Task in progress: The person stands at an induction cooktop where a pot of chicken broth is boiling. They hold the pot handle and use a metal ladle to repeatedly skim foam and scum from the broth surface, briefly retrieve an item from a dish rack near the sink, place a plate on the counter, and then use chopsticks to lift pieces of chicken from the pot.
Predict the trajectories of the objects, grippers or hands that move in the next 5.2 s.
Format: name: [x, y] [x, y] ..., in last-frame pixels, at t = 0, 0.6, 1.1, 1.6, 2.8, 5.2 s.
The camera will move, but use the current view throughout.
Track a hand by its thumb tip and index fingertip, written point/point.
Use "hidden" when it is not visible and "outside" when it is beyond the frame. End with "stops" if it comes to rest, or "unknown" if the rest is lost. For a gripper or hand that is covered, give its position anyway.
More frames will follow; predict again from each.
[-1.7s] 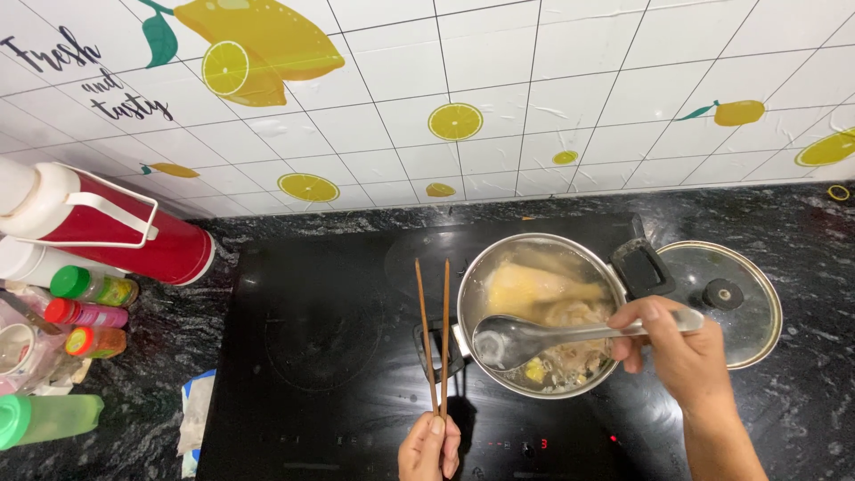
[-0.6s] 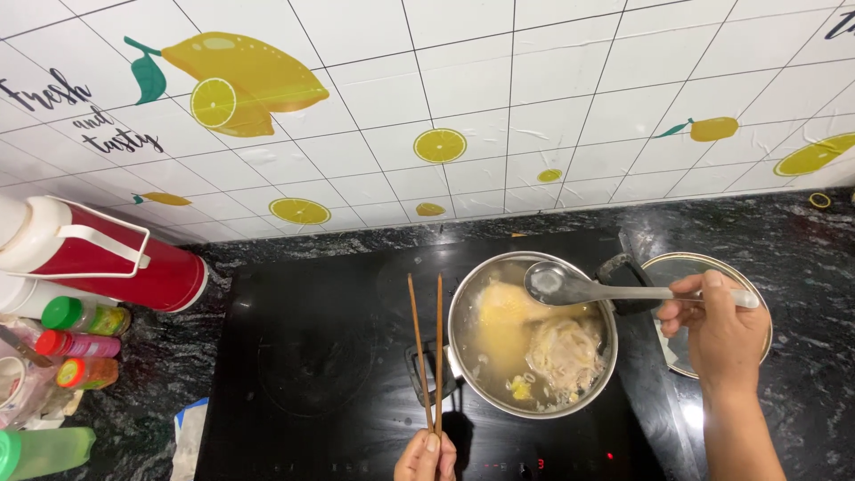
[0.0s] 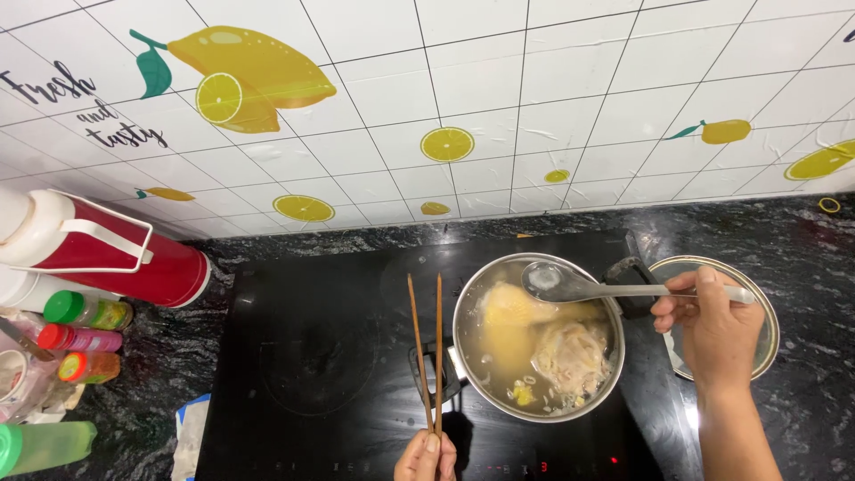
metal ladle: [612, 290] [594, 284] [586, 285] [611, 324] [813, 403] outside
pair of wooden chopsticks: [430, 358] [431, 359] [434, 359] [444, 361] [521, 370] outside
left hand: [434, 437]/[448, 454] [435, 439]/[448, 456] [437, 439]/[452, 456] [444, 443]/[458, 459] [507, 461]/[515, 478] unknown
right hand: [706, 270]/[677, 285] [677, 259]/[652, 275] [674, 261]/[644, 278] [740, 291]/[697, 317] outside outside

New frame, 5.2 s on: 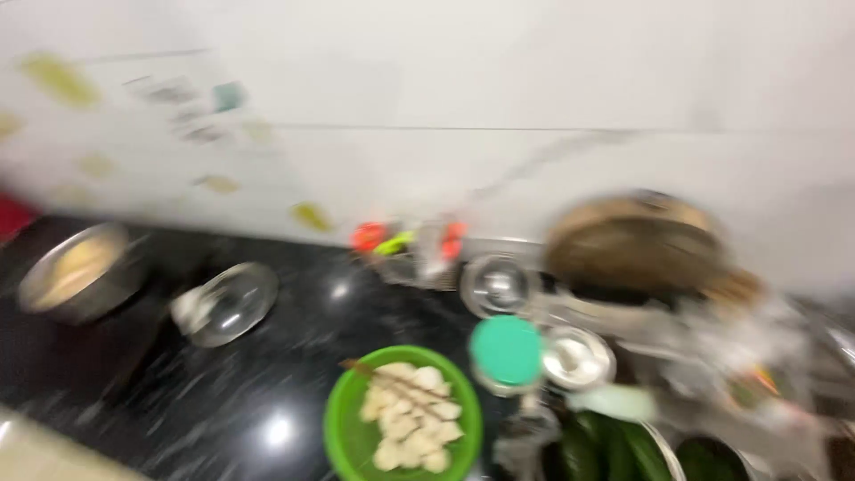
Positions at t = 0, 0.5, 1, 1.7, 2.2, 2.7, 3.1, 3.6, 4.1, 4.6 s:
metal ladle: [635, 297] [480, 272] [331, 249] [106, 211] [115, 214] [120, 227] [128, 232] [111, 231] [91, 233] [80, 229]

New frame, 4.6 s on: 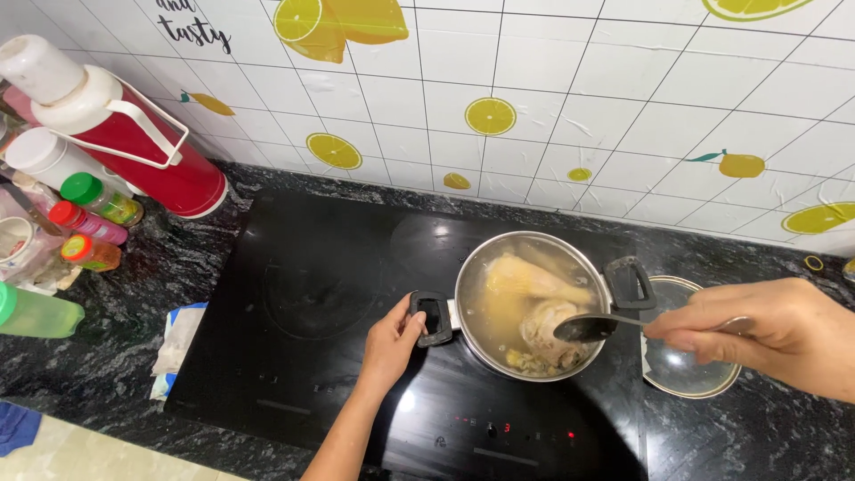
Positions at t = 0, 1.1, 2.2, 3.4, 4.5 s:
metal ladle: [625, 322] [570, 330] [568, 326] [542, 289] [622, 274]
right hand: [685, 349]/[658, 334] [583, 307]/[578, 309] [606, 307]/[591, 313] [601, 306]/[580, 300] [643, 339]/[639, 314]

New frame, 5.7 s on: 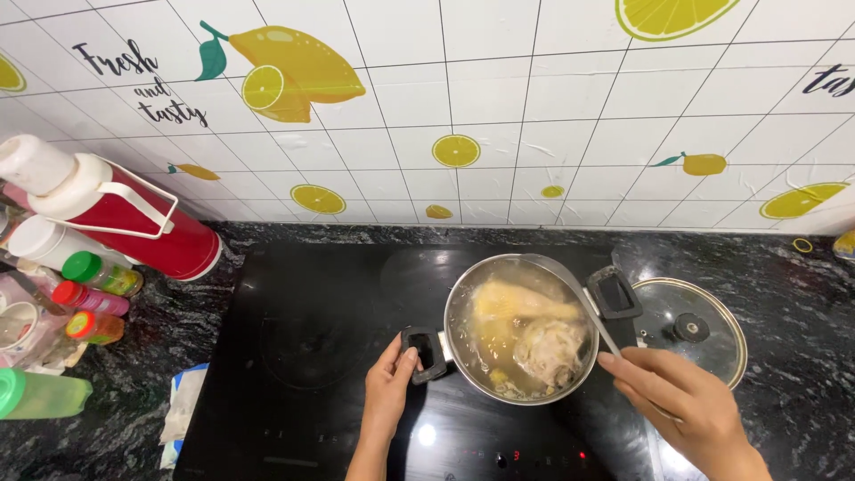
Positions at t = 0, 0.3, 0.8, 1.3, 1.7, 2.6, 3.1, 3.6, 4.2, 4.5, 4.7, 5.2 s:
metal ladle: [588, 305] [603, 309] [590, 350] [617, 338] [632, 360] [631, 346] [629, 338] [644, 333] [603, 331] [597, 352] [618, 332] outside
left hand: [414, 350]/[410, 332] [415, 349]/[411, 331] [416, 349]/[411, 331] [409, 341]/[398, 320] [406, 337]/[401, 311] [410, 399]/[411, 368] outside/[459, 473] outside/[453, 446] outside/[470, 455] outside/[476, 466] outside/[489, 473] outside
right hand: [618, 382]/[608, 356] [645, 416]/[636, 384] [610, 420]/[603, 391] [697, 391]/[669, 369] [675, 442]/[660, 414] [665, 431]/[651, 405] [676, 412]/[661, 395] [689, 418]/[671, 397] [624, 411]/[617, 390] [614, 405]/[607, 383] [664, 400]/[648, 375] outside

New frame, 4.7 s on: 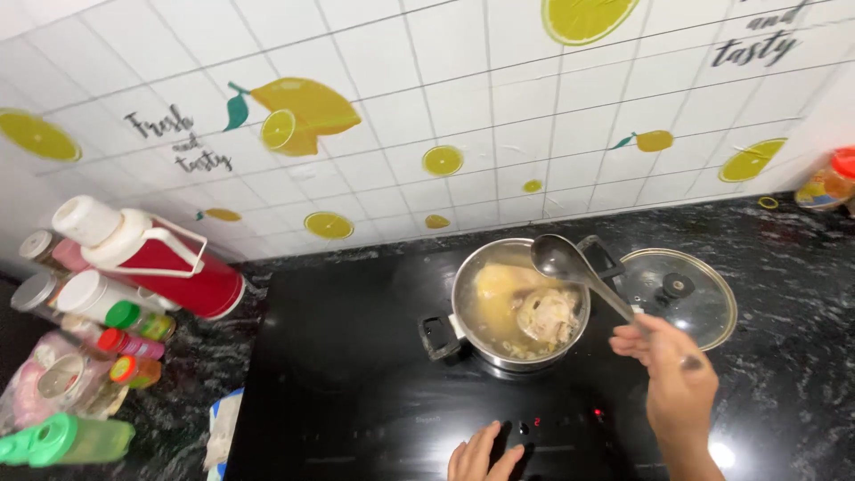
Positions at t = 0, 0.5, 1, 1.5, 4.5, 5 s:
metal ladle: [601, 289] outside outside outside stops
left hand: [516, 468]/[514, 453] outside/[767, 478] outside outside unknown
right hand: [653, 342]/[636, 324] outside outside outside unknown

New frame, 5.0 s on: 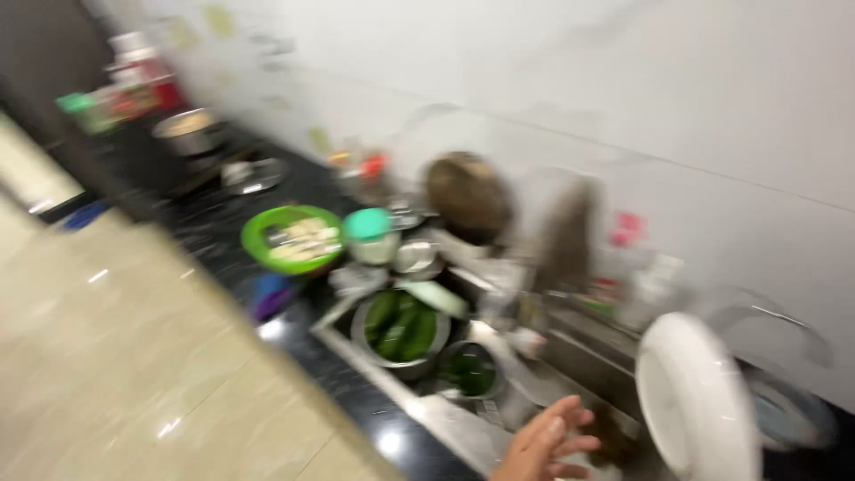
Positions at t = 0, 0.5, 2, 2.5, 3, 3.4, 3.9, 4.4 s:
pair of wooden chopsticks: [307, 214] [307, 214] hidden [285, 164] [181, 94] [205, 99] [220, 98] [203, 86]
white plate with pink flowers: [647, 441] [236, 345] [192, 204] [225, 207] [243, 188] stops
small boiled chicken wing piece: hidden hidden hidden hidden hidden hidden [223, 109] [208, 97]
left hand: [550, 418]/[567, 406] [246, 375]/[270, 353] [204, 227]/[216, 230] [231, 235]/[236, 231] unknown

